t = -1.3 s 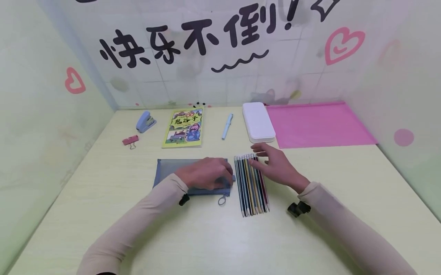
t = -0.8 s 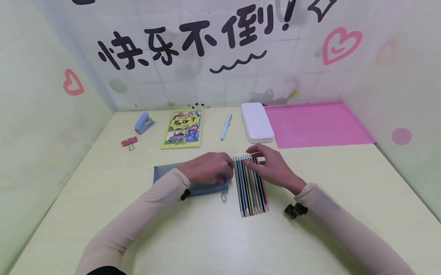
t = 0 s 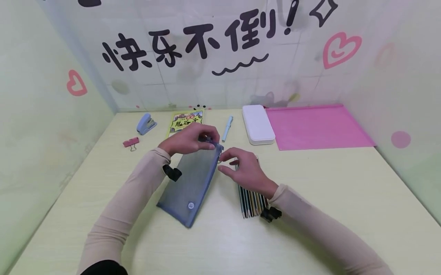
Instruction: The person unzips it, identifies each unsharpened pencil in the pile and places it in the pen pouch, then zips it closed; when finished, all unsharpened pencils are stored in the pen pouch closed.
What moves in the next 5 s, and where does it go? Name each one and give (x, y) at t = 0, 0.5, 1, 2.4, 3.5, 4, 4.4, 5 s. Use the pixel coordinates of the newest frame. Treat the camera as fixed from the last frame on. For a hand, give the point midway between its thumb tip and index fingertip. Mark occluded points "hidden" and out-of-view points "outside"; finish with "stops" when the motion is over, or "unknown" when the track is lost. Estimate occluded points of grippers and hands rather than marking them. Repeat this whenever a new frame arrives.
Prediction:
blue-gray mesh pen pouch: (192, 182) (194, 182) (196, 176) (200, 166) (197, 171) (194, 178) stops
left hand: (217, 147) (220, 144) (215, 133) (208, 124) (202, 154) (201, 160) stops
right hand: (219, 164) (218, 159) (215, 173) (216, 200) (221, 199) (240, 178) (241, 179) (238, 181)

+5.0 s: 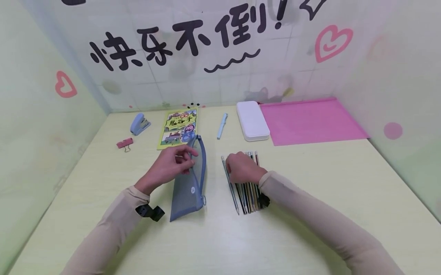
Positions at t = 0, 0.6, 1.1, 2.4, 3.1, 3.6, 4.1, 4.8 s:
blue-gray mesh pen pouch: (189, 178) (192, 178) (198, 177) (199, 175) (199, 176) (198, 177) stops
dark striped unsharpened pencil: (238, 184) (223, 165) (210, 150) hidden hidden hidden hidden hidden
dark striped unsharpened pencil: hidden hidden hidden hidden (245, 184) (243, 184) (245, 185) (224, 158)
left hand: (195, 160) (200, 159) (203, 156) (200, 152) (201, 153) (202, 155) (202, 156) (206, 158)
right hand: (233, 178) (219, 153) (210, 143) (220, 155) (243, 173) (242, 176) (242, 177) (222, 149)

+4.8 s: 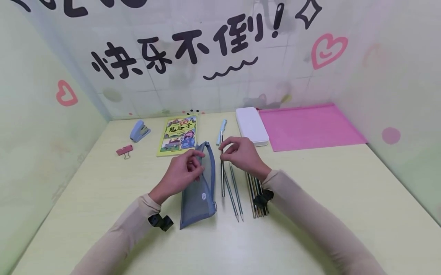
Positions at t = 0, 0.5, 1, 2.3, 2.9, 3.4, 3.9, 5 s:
dark striped unsharpened pencil: (223, 163) (214, 162) (211, 168) hidden hidden hidden hidden hidden
yellow unsharpened pencil: hidden hidden hidden (251, 189) (250, 188) (244, 190) (242, 185) (215, 165)
right hand: (221, 155) (213, 151) (208, 163) (235, 170) (247, 180) (241, 185) (237, 178) (214, 158)

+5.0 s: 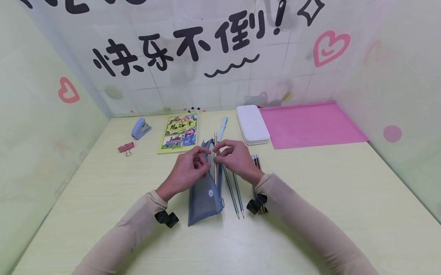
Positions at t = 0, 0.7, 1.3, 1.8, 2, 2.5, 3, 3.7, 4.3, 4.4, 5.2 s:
yellow unsharpened pencil: (216, 163) (211, 171) hidden hidden hidden hidden hidden hidden hidden hidden hidden
yellow unsharpened pencil: hidden hidden (256, 187) (256, 187) (256, 187) (253, 187) (251, 186) (219, 164) (215, 170) (215, 171) hidden
green sharpened pencil: hidden hidden (254, 187) (253, 186) (251, 185) (244, 187) stops
right hand: (214, 156) (211, 170) (241, 175) (256, 181) (254, 182) (250, 185) (248, 182) (217, 158) (212, 172) (213, 172) (252, 171)

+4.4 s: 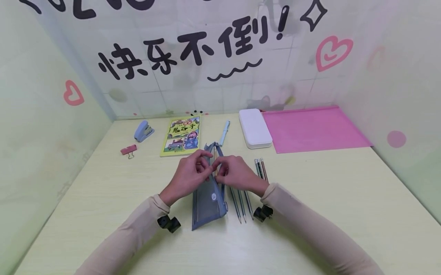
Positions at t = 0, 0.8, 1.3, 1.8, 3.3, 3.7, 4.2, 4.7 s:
dark striped unsharpened pencil: (265, 191) (265, 191) (265, 191) (263, 190) (231, 163) (224, 166) (219, 171) (218, 176)
red striped sharpened pencil: (267, 180) (267, 180) (271, 188) stops
right hand: (215, 176) (254, 175) (265, 179) (260, 182) (231, 154) (224, 158) (218, 165) (220, 172)

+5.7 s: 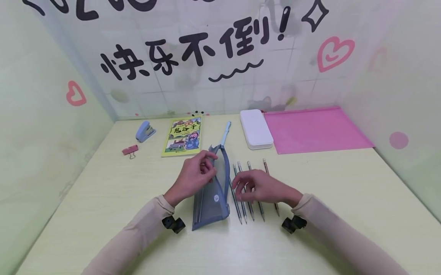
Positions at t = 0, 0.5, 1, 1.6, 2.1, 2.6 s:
blue-gray mesh pen pouch: (212, 189) (210, 186) (209, 183) (205, 179) (200, 185) (197, 182)
left hand: (217, 166) (213, 164) (213, 210) (202, 216) (183, 220) (163, 211)
right hand: (236, 196) (226, 214) (221, 203) (212, 200) (229, 161) (236, 161)

